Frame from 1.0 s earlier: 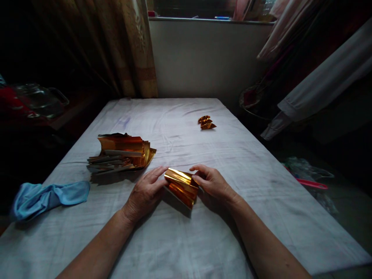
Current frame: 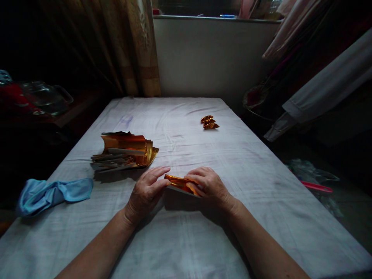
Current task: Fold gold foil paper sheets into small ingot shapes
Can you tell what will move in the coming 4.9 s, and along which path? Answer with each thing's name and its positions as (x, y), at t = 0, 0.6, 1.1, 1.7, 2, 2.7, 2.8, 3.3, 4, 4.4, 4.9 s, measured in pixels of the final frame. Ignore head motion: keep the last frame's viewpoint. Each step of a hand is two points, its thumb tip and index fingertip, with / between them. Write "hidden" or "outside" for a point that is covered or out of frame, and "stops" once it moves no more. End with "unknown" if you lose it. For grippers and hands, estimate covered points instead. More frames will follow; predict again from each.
left hand: (165, 184)/(171, 184) (167, 182)/(164, 174) (164, 179)/(165, 177) (170, 182)/(168, 179) (172, 182)/(169, 183) (172, 179)/(167, 185) (172, 178)/(169, 182) (167, 181)/(168, 169) (163, 178)/(167, 176) (174, 195)/(185, 197) (185, 197)/(186, 196)
right hand: (189, 182)/(184, 179) (190, 180)/(185, 179) (188, 182)/(182, 181) (188, 182)/(182, 178) (186, 183)/(184, 188) (187, 182)/(186, 185) (189, 180)/(186, 184) (191, 174)/(187, 175) (187, 181)/(184, 168) (189, 174)/(183, 172) (197, 192)/(183, 184)

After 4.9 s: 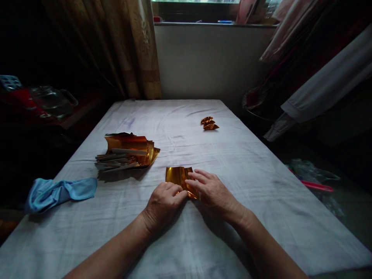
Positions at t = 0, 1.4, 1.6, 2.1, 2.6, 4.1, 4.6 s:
gold foil paper sheet: (181, 181) (184, 185) (185, 187) (185, 190) (186, 187) stops
left hand: (185, 196)/(186, 195) (174, 176)/(181, 177) (166, 186)/(177, 184) (169, 203)/(177, 190) (173, 196)/(173, 198) (188, 214)/(190, 196) (188, 213)/(191, 196)
right hand: (197, 191)/(184, 183) (198, 192)/(193, 191) (200, 191)/(195, 188) (201, 206)/(195, 198) (198, 198)/(197, 201) (196, 188)/(199, 194) (198, 188)/(200, 193)

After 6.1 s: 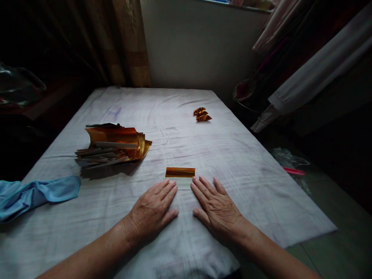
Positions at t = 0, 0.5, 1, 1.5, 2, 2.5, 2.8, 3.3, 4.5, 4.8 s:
gold foil paper sheet: (181, 177) (180, 178) (182, 178) (185, 174) (181, 181) (181, 177) (181, 175) (180, 173) (182, 165) (176, 162)
left hand: (176, 210)/(178, 190) (167, 211)/(169, 192) (168, 187)/(163, 189) (176, 180)/(174, 174) (174, 183)/(178, 177) (172, 183)/(177, 171) (172, 183)/(176, 173) (175, 185)/(174, 185) (182, 170)/(180, 167) (179, 170)/(177, 169)
right hand: (194, 208)/(189, 185) (179, 212)/(176, 189) (198, 197)/(194, 186) (202, 180)/(195, 178) (193, 186)/(188, 185) (187, 189)/(189, 188) (188, 186)/(189, 188) (191, 182)/(190, 183) (185, 170)/(185, 160) (185, 170)/(181, 170)

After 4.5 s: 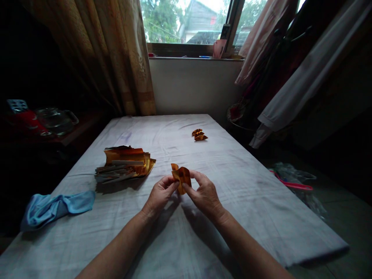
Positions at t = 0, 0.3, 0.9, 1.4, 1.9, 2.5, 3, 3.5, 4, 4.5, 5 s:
gold foil paper sheet: (181, 178) (176, 176) (174, 180) (174, 192) (175, 207) (175, 205) (173, 201) stops
left hand: (180, 181)/(180, 181) (179, 183)/(178, 183) (177, 185)/(175, 188) (165, 196)/(167, 180) (159, 211)/(170, 205) (163, 223)/(168, 217) (164, 208)/(163, 206) (168, 214)/(173, 206) (183, 243)/(184, 210) stops
right hand: (184, 183)/(183, 174) (183, 182)/(180, 182) (179, 187)/(176, 180) (178, 191)/(178, 192) (193, 215)/(181, 204) (191, 213)/(186, 213) (188, 202)/(188, 208) stops

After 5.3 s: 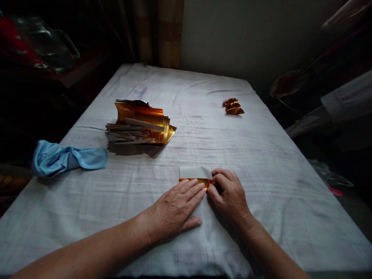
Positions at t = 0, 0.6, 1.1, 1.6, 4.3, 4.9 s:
gold foil paper sheet: (195, 177) (196, 179) (197, 179) (197, 178) (194, 168) (196, 172)
left hand: (202, 223)/(205, 193) (202, 222)/(206, 196) (200, 220)/(206, 195) (198, 208)/(202, 193) (189, 207)/(191, 194) (189, 178)/(186, 179)
right hand: (212, 182)/(212, 186) (214, 182)/(209, 173) (217, 183)/(213, 180) (213, 191)/(205, 181) (207, 174)/(204, 177) (208, 178)/(204, 177)

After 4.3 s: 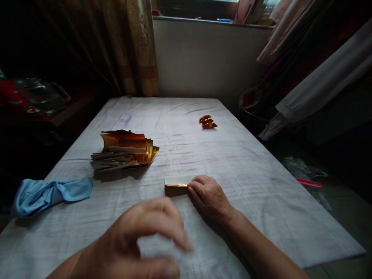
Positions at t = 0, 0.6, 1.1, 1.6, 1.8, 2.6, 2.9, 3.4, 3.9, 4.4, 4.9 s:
gold foil paper sheet: (177, 184) (179, 187) (182, 193) (183, 194) (183, 192) stops
left hand: (164, 220)/(170, 208) (171, 194)/(170, 195) (178, 208)/(178, 207) (176, 205)/(173, 208) (175, 203)/(172, 207) (175, 200)/(171, 205) stops
right hand: (189, 187)/(188, 190) (191, 191)/(188, 191) (184, 205)/(182, 207) (185, 203)/(186, 208) (185, 201)/(187, 207) (184, 199)/(188, 204) (185, 198)/(188, 204) (184, 198)/(188, 204) (184, 197)/(187, 202) (183, 197)/(186, 201) (186, 198)/(190, 199)

